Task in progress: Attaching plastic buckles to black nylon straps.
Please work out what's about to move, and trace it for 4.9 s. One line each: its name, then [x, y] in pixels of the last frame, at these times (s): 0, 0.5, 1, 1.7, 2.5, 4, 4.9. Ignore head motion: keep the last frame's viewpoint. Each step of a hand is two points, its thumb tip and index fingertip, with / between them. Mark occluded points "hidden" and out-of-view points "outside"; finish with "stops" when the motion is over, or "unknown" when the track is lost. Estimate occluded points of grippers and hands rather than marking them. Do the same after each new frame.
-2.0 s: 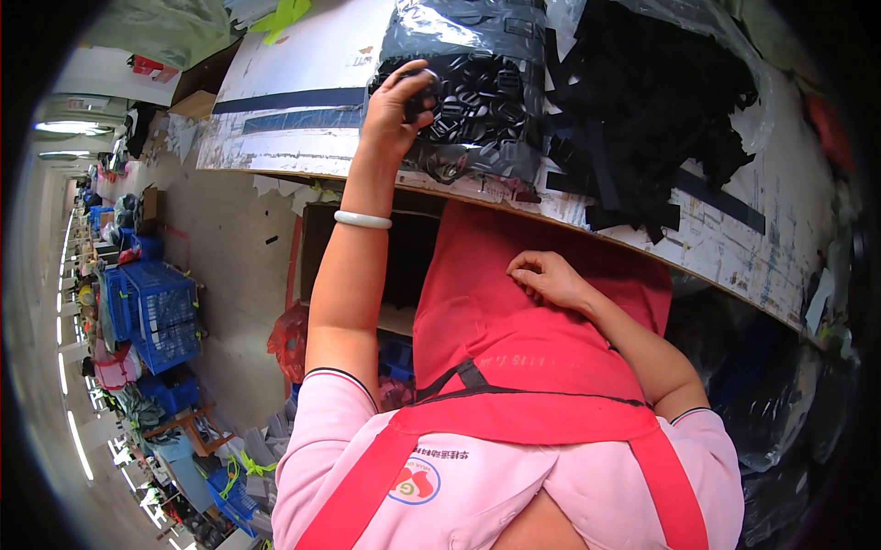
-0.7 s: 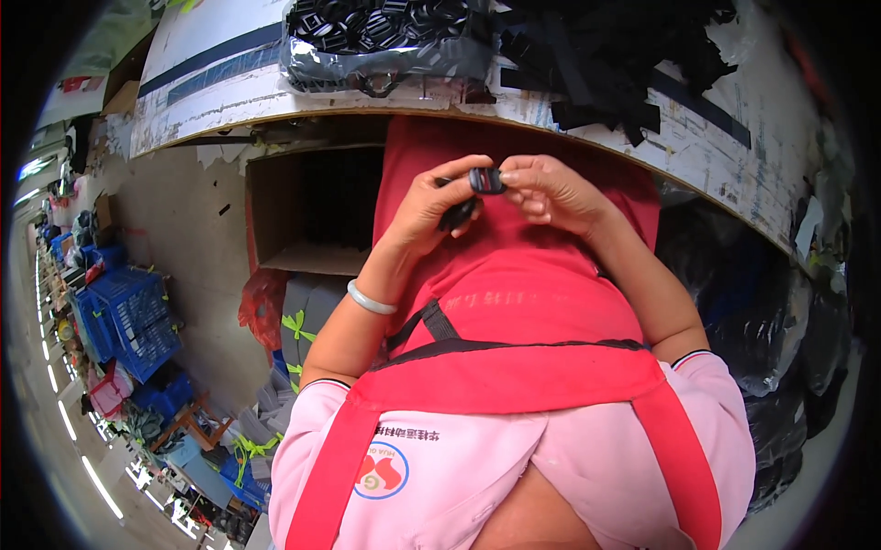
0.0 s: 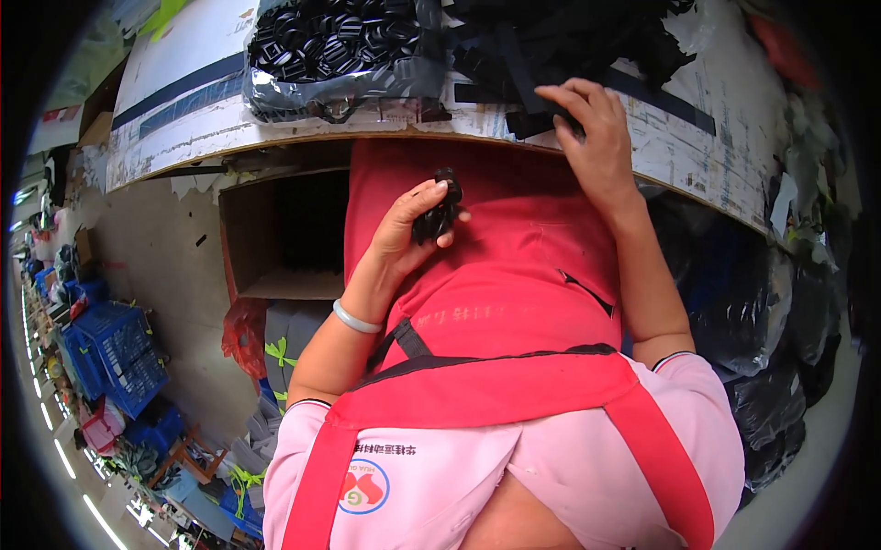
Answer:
handful of black plastic buckles: [435, 217] [438, 219] [435, 218] [426, 194] [433, 213] [429, 248] [440, 249]
black nylon strap: hidden [533, 99] [510, 135] [493, 220] [472, 179] [468, 226] hidden
black plastic buckle: [446, 184] [459, 178] [455, 177] [452, 161] [450, 169] [473, 222] hidden
left hand: [442, 183]/[451, 191] [456, 181]/[458, 190] [452, 181]/[457, 188] [450, 176]/[447, 158] [443, 171]/[454, 172] [460, 234]/[468, 217] [446, 215]/[451, 227]
right hand: [564, 117]/[548, 94] [547, 91]/[528, 80] [515, 130]/[501, 108] [485, 162]/[475, 172] [473, 186]/[477, 173] [473, 189]/[475, 192] [433, 212]/[424, 195]

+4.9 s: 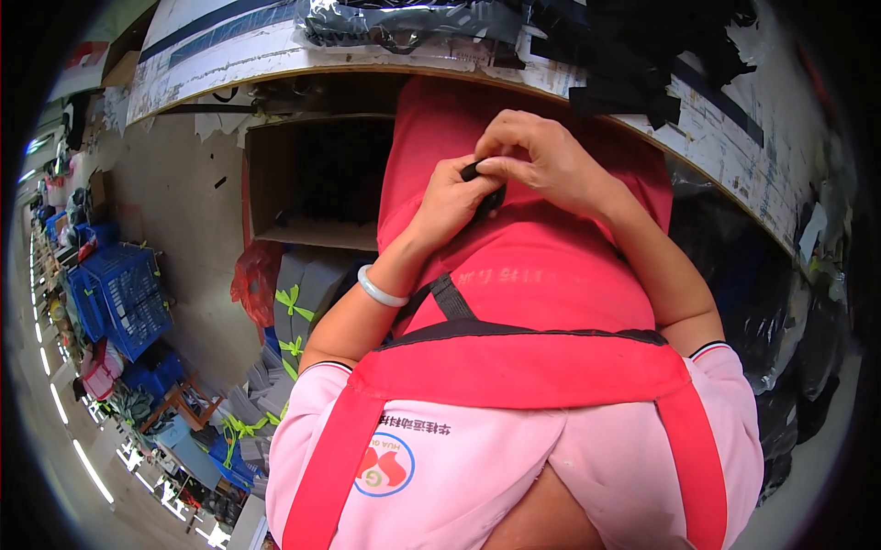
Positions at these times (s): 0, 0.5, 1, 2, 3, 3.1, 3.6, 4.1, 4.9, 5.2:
handful of black plastic buckles: [489, 202] [472, 169] [489, 183] [482, 146] [495, 166] [480, 153] [490, 164] [475, 152] [465, 158] [480, 178]
black nylon strap: hidden hidden [626, 89] [567, 184] [563, 169] [561, 171] [542, 129] [524, 156] [509, 144] [504, 148]
black plastic buckle: hidden [507, 155] [510, 148] [517, 123] [514, 127] [516, 121] [512, 120] [519, 128] [514, 154] [516, 166]
left hand: [500, 167]/[503, 180] [500, 162]/[502, 125] [499, 141]/[512, 158] [512, 139]/[512, 129] [516, 154]/[516, 141] [512, 150]/[516, 139] [504, 124]/[510, 124] [511, 140]/[514, 124] [499, 147]/[495, 140] [493, 143]/[498, 143]
right hand: [489, 161]/[480, 142] [521, 137]/[514, 149] [619, 97]/[625, 75] [542, 132]/[540, 152] [535, 118]/[517, 121] [533, 118]/[518, 128] [555, 127]/[550, 121] [528, 137]/[526, 144] [526, 146]/[510, 125] [531, 160]/[519, 145]

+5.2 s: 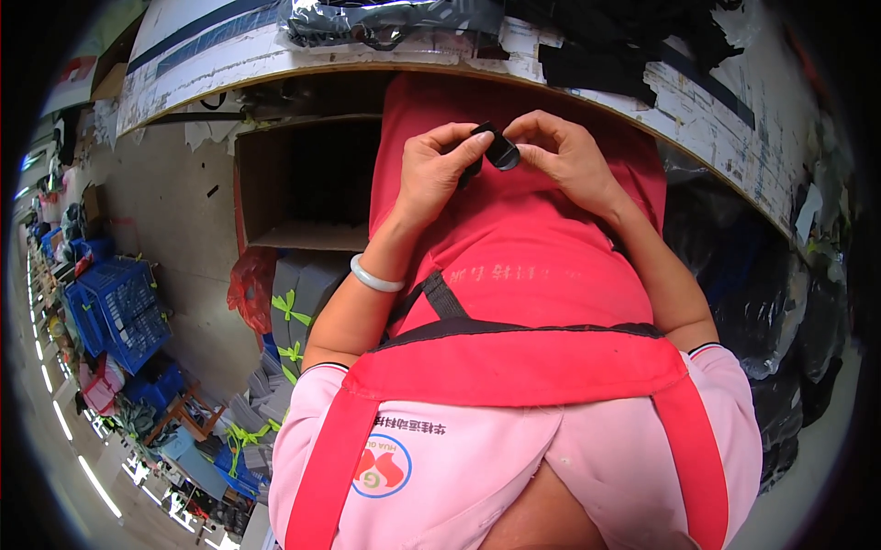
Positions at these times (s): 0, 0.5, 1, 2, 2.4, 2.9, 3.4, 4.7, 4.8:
handful of black plastic buckles: [469, 170] [471, 176] [477, 167] [471, 167] [476, 180] [488, 196] [481, 171] [473, 166] [476, 164]
black nylon strap: [493, 139] [488, 137] [506, 155] hidden hidden hidden hidden hidden hidden
black nylon strap: hidden hidden hidden hidden hidden hidden [571, 74] [547, 172] [544, 174]
black plastic buckle: [505, 157] [502, 158] [515, 182] hidden hidden hidden hidden hidden hidden
black plastic buckle: hidden hidden hidden hidden [496, 159] [513, 174] [503, 143] [512, 111] [504, 118]
left hand: [481, 135]/[487, 134] [492, 147]/[491, 152] [510, 171]/[509, 170] [474, 135]/[488, 118] [488, 143]/[505, 133] [507, 176]/[511, 173] [494, 137]/[499, 144] [493, 124]/[498, 120] [493, 121]/[502, 123]
right hand: [520, 150]/[508, 136] [516, 152]/[501, 125] [511, 142]/[507, 145] [493, 146]/[496, 158] [509, 155]/[505, 174] [531, 156]/[526, 149] [564, 84]/[565, 71] [532, 105]/[516, 108] [523, 115]/[513, 112]

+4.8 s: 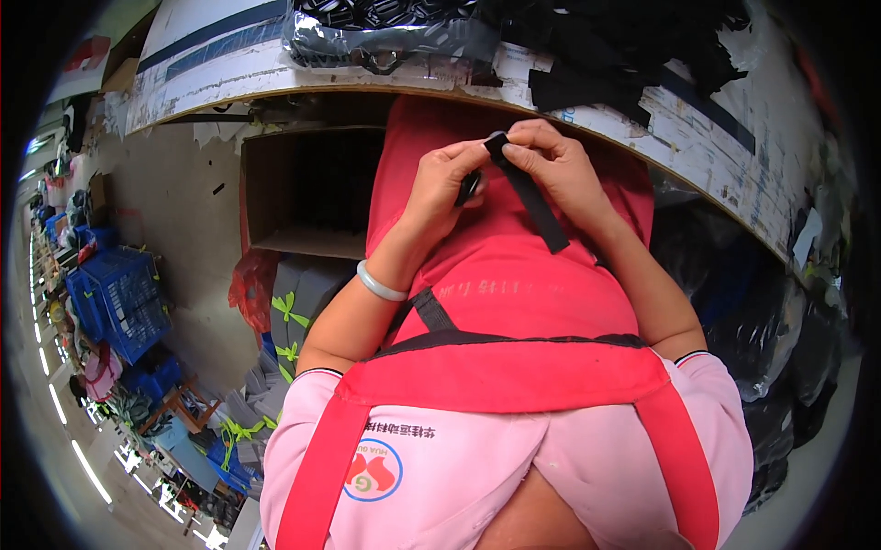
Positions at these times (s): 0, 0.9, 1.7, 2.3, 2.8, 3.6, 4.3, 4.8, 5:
handful of black plastic buckles: [468, 187] [463, 177] [466, 198] [474, 199] [471, 213] [473, 202] [466, 169] [467, 171] [476, 175]
black nylon strap: [533, 199] [501, 180] [461, 106] hidden hidden hidden hidden hidden hidden
black nylon strap: hidden hidden hidden hidden hidden [561, 97] [546, 204] [546, 203] [546, 194]
black plastic buckle: [497, 143] [510, 162] [440, 134] hidden hidden hidden hidden hidden hidden
black plastic buckle: hidden hidden hidden [481, 189] [503, 187] [500, 162] [500, 146] stops
left hand: [486, 146]/[496, 147] [504, 170]/[508, 158] [458, 153]/[485, 159] [471, 154]/[476, 126] [478, 158]/[496, 197] [487, 165]/[502, 172] [498, 161]/[501, 153] stops
right hand: [514, 142]/[505, 138] [519, 151]/[511, 155] [498, 86]/[497, 69] [487, 167]/[489, 176] [514, 181]/[519, 184] [570, 99]/[570, 84] [520, 156]/[519, 167] [521, 153]/[518, 163] [523, 141]/[516, 149]

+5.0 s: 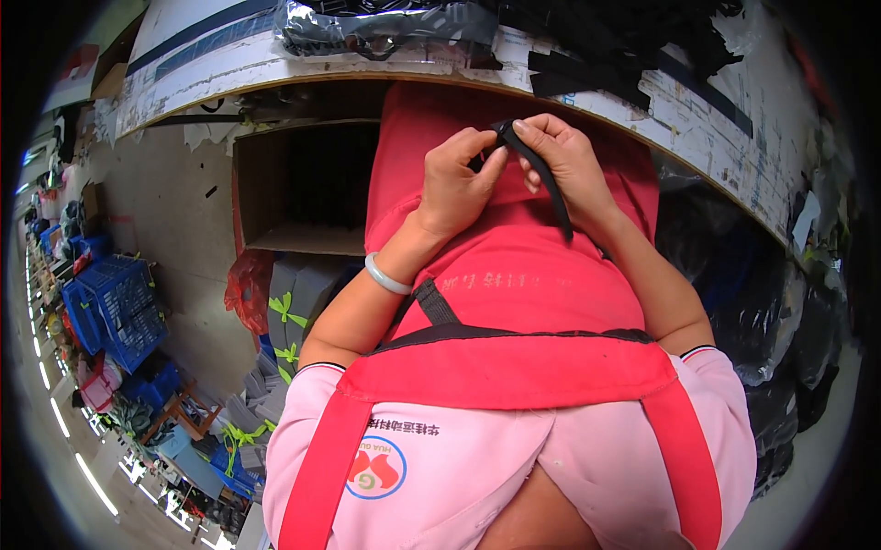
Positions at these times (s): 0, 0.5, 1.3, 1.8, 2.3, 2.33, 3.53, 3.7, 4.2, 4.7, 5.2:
handful of black plastic buckles: [476, 162] [474, 172] [458, 168] [456, 179] [467, 193] [470, 192] [474, 190] [476, 185] [470, 147] [469, 152] [473, 156]
black nylon strap: [549, 179] [527, 159] [500, 149] [499, 170] [363, 100] [363, 100] hidden hidden hidden hidden hidden
black nylon strap: hidden hidden hidden hidden hidden hidden [562, 70] [560, 76] [554, 187] [559, 181] [551, 170]
black plastic buckle: [504, 131] [501, 132] [507, 142] [508, 158] hidden hidden hidden hidden hidden hidden hidden
black plastic buckle: hidden hidden hidden hidden hidden hidden [498, 154] [505, 148] [508, 122] stops
left hand: [500, 151]/[500, 141] [488, 136]/[498, 144] [496, 153]/[500, 141] [499, 167]/[503, 154] [470, 154]/[481, 138] [472, 155]/[480, 136] [483, 144]/[496, 165] [490, 143]/[499, 163] [502, 132]/[509, 130] [499, 138]/[499, 126] [498, 141]/[499, 125]
right hand: [524, 126]/[517, 134] [513, 138]/[511, 128] [523, 133]/[511, 128] [516, 141]/[514, 130] [442, 106]/[432, 65] [448, 111]/[440, 76] [576, 79]/[583, 62] [572, 75]/[577, 60] [525, 135]/[528, 155] [521, 126]/[518, 149] [527, 114]/[514, 125]

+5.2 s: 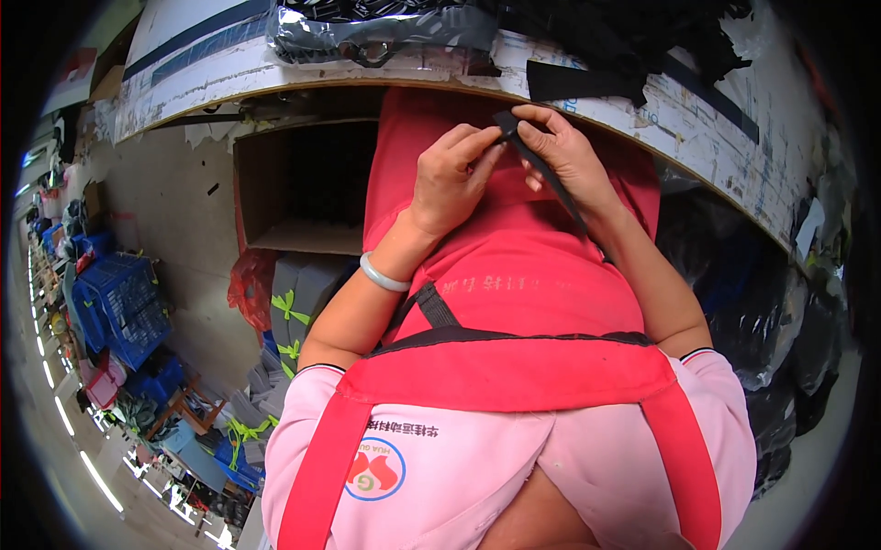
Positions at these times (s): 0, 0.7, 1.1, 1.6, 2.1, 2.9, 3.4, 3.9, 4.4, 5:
black nylon strap: [551, 179] [519, 153] [511, 164] [508, 176] [526, 128] hidden hidden hidden hidden hidden
black nylon strap: hidden hidden hidden hidden hidden hidden [554, 82] [582, 149] [548, 199] [546, 185]
black plastic buckle: [505, 124] [493, 133] [503, 140] [511, 162] [512, 159] hidden hidden hidden hidden hidden
black plastic buckle: hidden hidden hidden hidden hidden [491, 161] [498, 155] [495, 147] [497, 141] [499, 136]
left hand: [497, 148]/[498, 132] [487, 133]/[496, 129] [494, 143]/[500, 132] [498, 170]/[506, 157] [487, 166]/[497, 163] [498, 166]/[499, 150] [493, 154]/[504, 161] [488, 149]/[497, 169] [491, 155]/[491, 147] [492, 156]/[495, 156]
right hand: [527, 121]/[514, 131] [528, 140]/[527, 147] [514, 144]/[522, 159] [521, 142]/[518, 148] [543, 101]/[551, 96] [506, 157]/[507, 162] [564, 87]/[560, 65] [578, 94]/[574, 71] [516, 139]/[513, 162] [516, 129]/[503, 136]

